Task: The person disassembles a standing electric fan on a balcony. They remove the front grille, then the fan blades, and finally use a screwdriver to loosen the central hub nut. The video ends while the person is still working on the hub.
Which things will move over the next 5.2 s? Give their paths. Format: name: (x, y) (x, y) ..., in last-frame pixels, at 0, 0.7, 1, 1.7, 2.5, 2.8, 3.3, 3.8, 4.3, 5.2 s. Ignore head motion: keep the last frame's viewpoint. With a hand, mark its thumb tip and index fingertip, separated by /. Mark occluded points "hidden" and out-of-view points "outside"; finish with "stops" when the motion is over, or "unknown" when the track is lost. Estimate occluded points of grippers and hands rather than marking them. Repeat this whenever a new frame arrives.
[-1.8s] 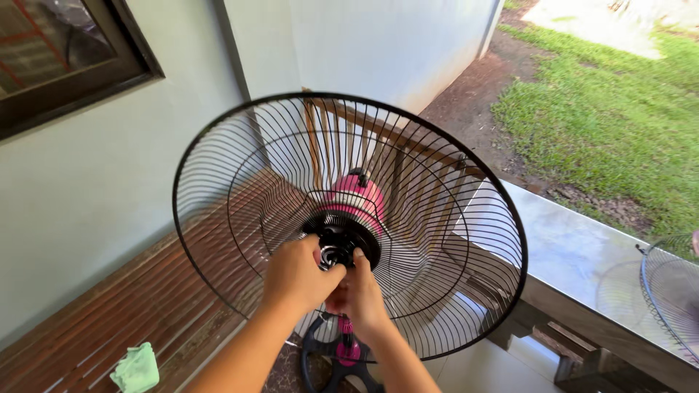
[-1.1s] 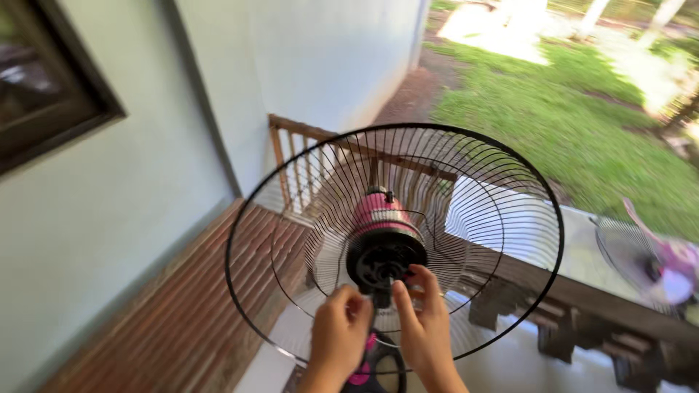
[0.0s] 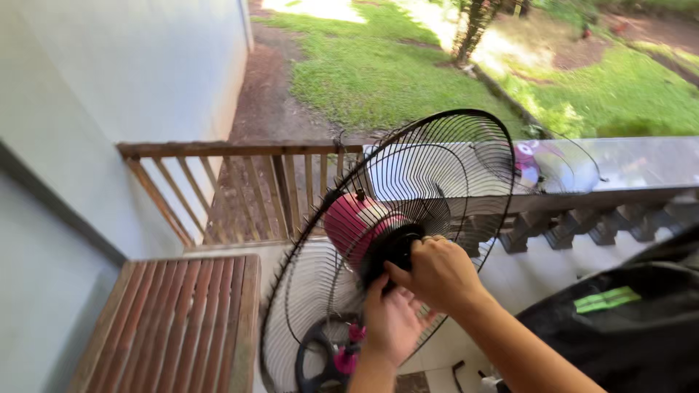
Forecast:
black plastic hub nut: (400, 258) (398, 256) (397, 254) (399, 259) (399, 259) (392, 260) (390, 260) (389, 261) (384, 273) (384, 273)
pink standing fan with black rear grille: (384, 247) (382, 248) (380, 247) (380, 250) (379, 251) (374, 252) (371, 251) (370, 252) (368, 261) (357, 254)
left hand: (382, 278)/(419, 272) (384, 275)/(401, 263) (383, 275)/(398, 263) (379, 284)/(410, 265) (377, 283)/(391, 283) (377, 288)/(386, 285) (374, 288)/(383, 288) (373, 288)/(381, 287) (365, 293)/(388, 296) (368, 341)/(375, 334)
right hand: (386, 270)/(424, 267) (380, 272)/(422, 269) (378, 267)/(418, 269) (381, 275)/(423, 275) (381, 272)/(417, 272) (374, 274)/(414, 273) (373, 272)/(410, 273) (372, 272)/(411, 273) (424, 254)/(411, 284) (441, 318)/(407, 348)

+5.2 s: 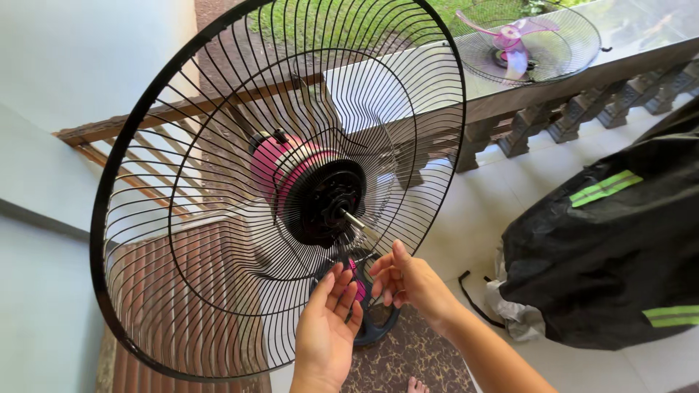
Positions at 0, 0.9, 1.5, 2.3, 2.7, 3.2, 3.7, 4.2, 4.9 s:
left hand: (327, 277)/(339, 268) (326, 286)/(334, 279) (328, 288)/(335, 279) (326, 284)/(334, 277) (319, 263)/(318, 263) (345, 254)/(317, 233) (360, 224)/(322, 202) (328, 224)/(315, 202) (328, 219)/(317, 206)
right hand: (401, 241)/(373, 276) (409, 252)/(379, 285) (412, 252)/(379, 285) (414, 244)/(380, 279) (419, 220)/(383, 256) (426, 213)/(386, 244) (430, 191)/(368, 195) (428, 200)/(366, 197) (367, 229)/(353, 221)

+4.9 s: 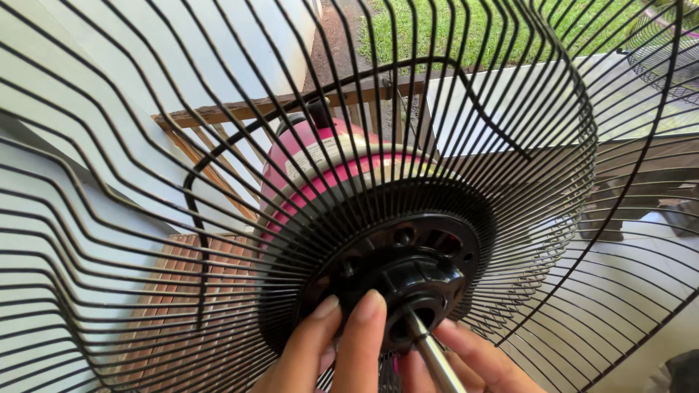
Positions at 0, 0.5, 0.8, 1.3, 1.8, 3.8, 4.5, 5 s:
black plastic hub nut: (405, 300) (400, 291) (395, 289) (392, 290) (385, 296) (365, 299) (389, 306) (401, 311)
left hand: (380, 341)/(361, 309) (366, 337)/(354, 299) (346, 331)/(346, 290) (352, 337)/(345, 294) (352, 338)/(343, 297) (380, 310)/(342, 287) (393, 338)/(363, 306) (408, 340)/(377, 284)
right hand: (453, 342)/(428, 316) (426, 340)/(408, 321) (401, 344)/(387, 329) (368, 342)/(359, 330) (361, 343)/(353, 330) (407, 348)/(398, 330) (490, 350)/(481, 306) (437, 355)/(463, 267)

